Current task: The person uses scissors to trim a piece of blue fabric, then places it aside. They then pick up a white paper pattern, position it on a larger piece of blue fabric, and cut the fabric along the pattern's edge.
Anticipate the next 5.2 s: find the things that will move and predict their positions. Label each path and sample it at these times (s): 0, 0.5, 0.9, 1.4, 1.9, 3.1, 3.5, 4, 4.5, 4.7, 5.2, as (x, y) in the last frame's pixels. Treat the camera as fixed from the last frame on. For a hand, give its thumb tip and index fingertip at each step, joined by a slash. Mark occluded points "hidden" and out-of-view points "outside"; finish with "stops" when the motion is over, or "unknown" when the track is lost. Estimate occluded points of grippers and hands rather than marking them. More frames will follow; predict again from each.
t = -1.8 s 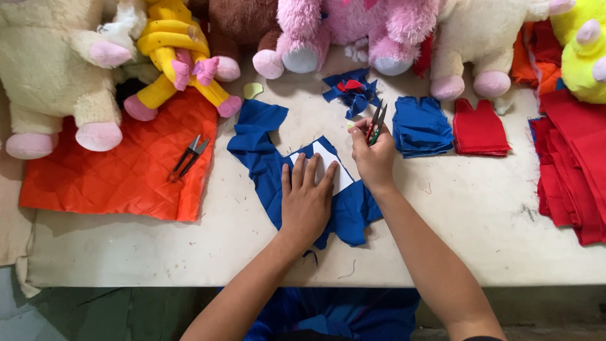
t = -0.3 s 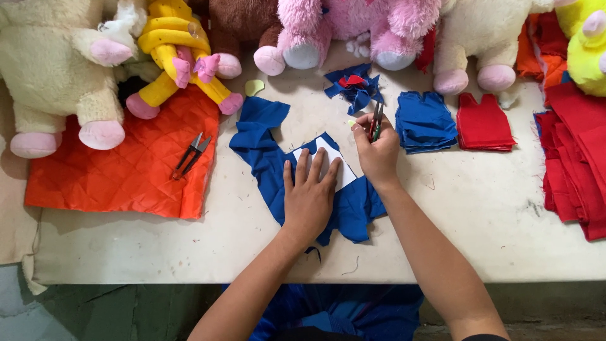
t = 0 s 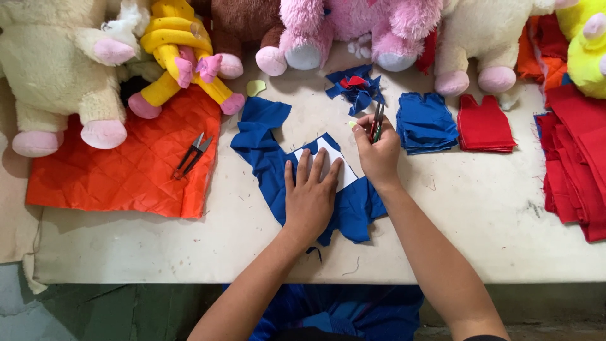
thread snips with red and green handle: (377, 123) (376, 123) (376, 123) (376, 124) (376, 123) (338, 144) (336, 138) (326, 130) (329, 127) (347, 116) (355, 119)
small pale yellow tailor's chalk: (352, 124) (352, 124) (352, 124) (351, 124) (350, 124) hidden (336, 146) (325, 137) (317, 134) (331, 130) (336, 134)
right hand: (357, 126)/(358, 125) (357, 125)/(357, 124) (357, 126)/(358, 125) (356, 127)/(357, 125) (356, 127)/(357, 125) (344, 144)/(334, 144) (339, 142)/(335, 142) (329, 136)/(327, 135) (320, 129)/(318, 125) (335, 128)/(332, 125) (339, 130)/(334, 130)

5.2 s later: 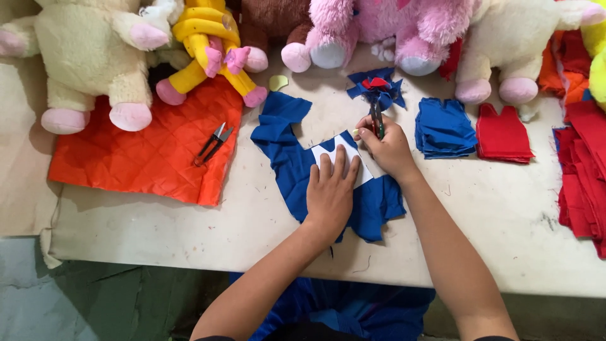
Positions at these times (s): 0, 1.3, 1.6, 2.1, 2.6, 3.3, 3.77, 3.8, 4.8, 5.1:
thread snips with red and green handle: (377, 118) (328, 126) (328, 127) (319, 129) (320, 135) (321, 126) (332, 107) (334, 102) (361, 190) (341, 216)
white paper pattern: (343, 163) (332, 169) stops
left hand: (343, 186)/(356, 157) (342, 186)/(355, 160) (342, 188)/(354, 161) (340, 189)/(353, 163) (340, 187)/(355, 158) (340, 186)/(354, 158) (342, 187)/(354, 159) (343, 188)/(354, 159) (329, 192)/(350, 164) (330, 194)/(350, 165)
right hand: (359, 129)/(355, 128) (324, 140)/(320, 138) (325, 140)/(319, 137) (323, 140)/(319, 138) (335, 145)/(334, 149) (337, 138)/(335, 142) (341, 119)/(342, 120) (343, 114)/(343, 117) (361, 190)/(350, 181) (339, 205)/(338, 203)

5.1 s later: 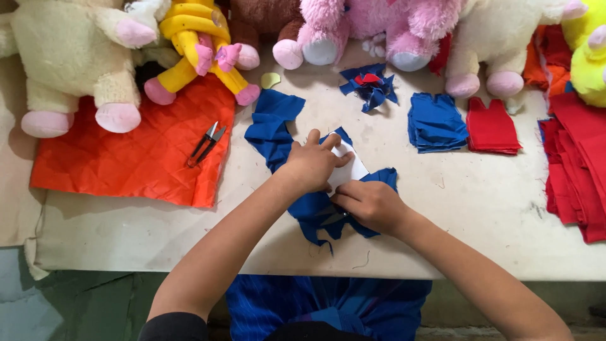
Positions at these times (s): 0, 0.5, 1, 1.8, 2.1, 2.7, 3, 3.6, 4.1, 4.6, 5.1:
thread snips with red and green handle: (339, 212) (341, 211) (372, 183) (384, 139) (335, 125) (323, 159) (317, 178) (307, 208) (301, 196) (292, 175) (291, 158)
left hand: (327, 190)/(346, 161) (328, 189)/(345, 161) (327, 191)/(345, 163) (324, 186)/(348, 160) (338, 188)/(345, 160) (336, 194)/(347, 186) (338, 195)/(348, 186) (337, 196)/(348, 185) (339, 201)/(350, 190) (333, 199)/(345, 187) (327, 201)/(339, 188)
right hand: (337, 201)/(336, 199) (345, 201)/(342, 196) (380, 171)/(377, 168) (372, 130)/(368, 132) (332, 131)/(329, 128) (310, 189)/(305, 190) (315, 193)/(316, 191) (325, 194)/(316, 196) (321, 179)/(311, 185) (314, 162)/(305, 167) (312, 159)/(302, 152)

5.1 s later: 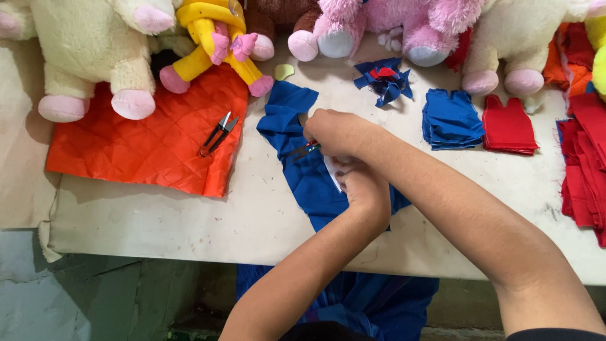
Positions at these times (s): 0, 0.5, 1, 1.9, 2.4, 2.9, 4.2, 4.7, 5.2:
thread snips with red and green handle: (305, 151) (313, 147) (306, 147) (315, 188) (315, 195) (308, 176) (404, 116) (381, 124) (382, 125)
white paper pattern: (335, 169) (335, 169) (335, 169) (335, 169) (335, 169) (335, 169) (322, 89) stops
small pale yellow tailor's chalk: hidden hidden hidden hidden hidden hidden (396, 103) (366, 126) (362, 125)
large irregular piece of blue fabric: (317, 172) (317, 172) (317, 172) (317, 172) (317, 172) (317, 172) (335, 171) stops
left hand: (339, 195)/(352, 183) (343, 194)/(355, 176) (344, 188)/(354, 180) (350, 195)/(362, 190) (349, 193)/(364, 190) (349, 193)/(366, 192) (313, 111)/(314, 92) (365, 128)/(369, 118) (361, 127)/(361, 120)
right hand: (327, 152)/(316, 145) (328, 153)/(318, 143) (326, 154)/(316, 145) (336, 183)/(322, 181) (338, 183)/(324, 186) (330, 168)/(318, 166) (392, 109)/(397, 104) (365, 127)/(370, 114) (366, 126)/(369, 117)

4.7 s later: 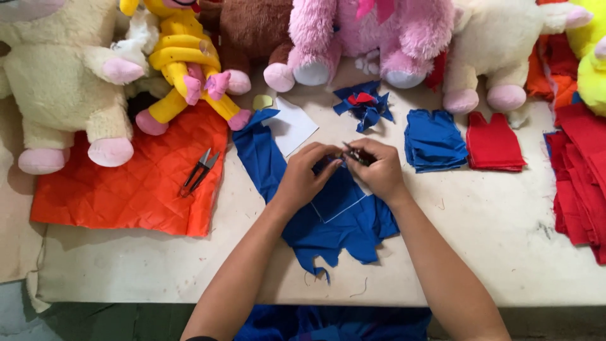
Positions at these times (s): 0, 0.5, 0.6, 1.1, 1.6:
small pale yellow tailor's chalk: (342, 157) (337, 157) (327, 149) (271, 125) (271, 125)
left hand: (341, 160)/(343, 150) (336, 160)/(335, 153) (327, 155)/(328, 149) (317, 149)/(317, 135) (344, 185)/(339, 140)
right hand: (342, 158)/(345, 145) (341, 158)/(343, 150) (341, 156)/(341, 150) (355, 160)/(354, 152) (350, 167)/(347, 158)

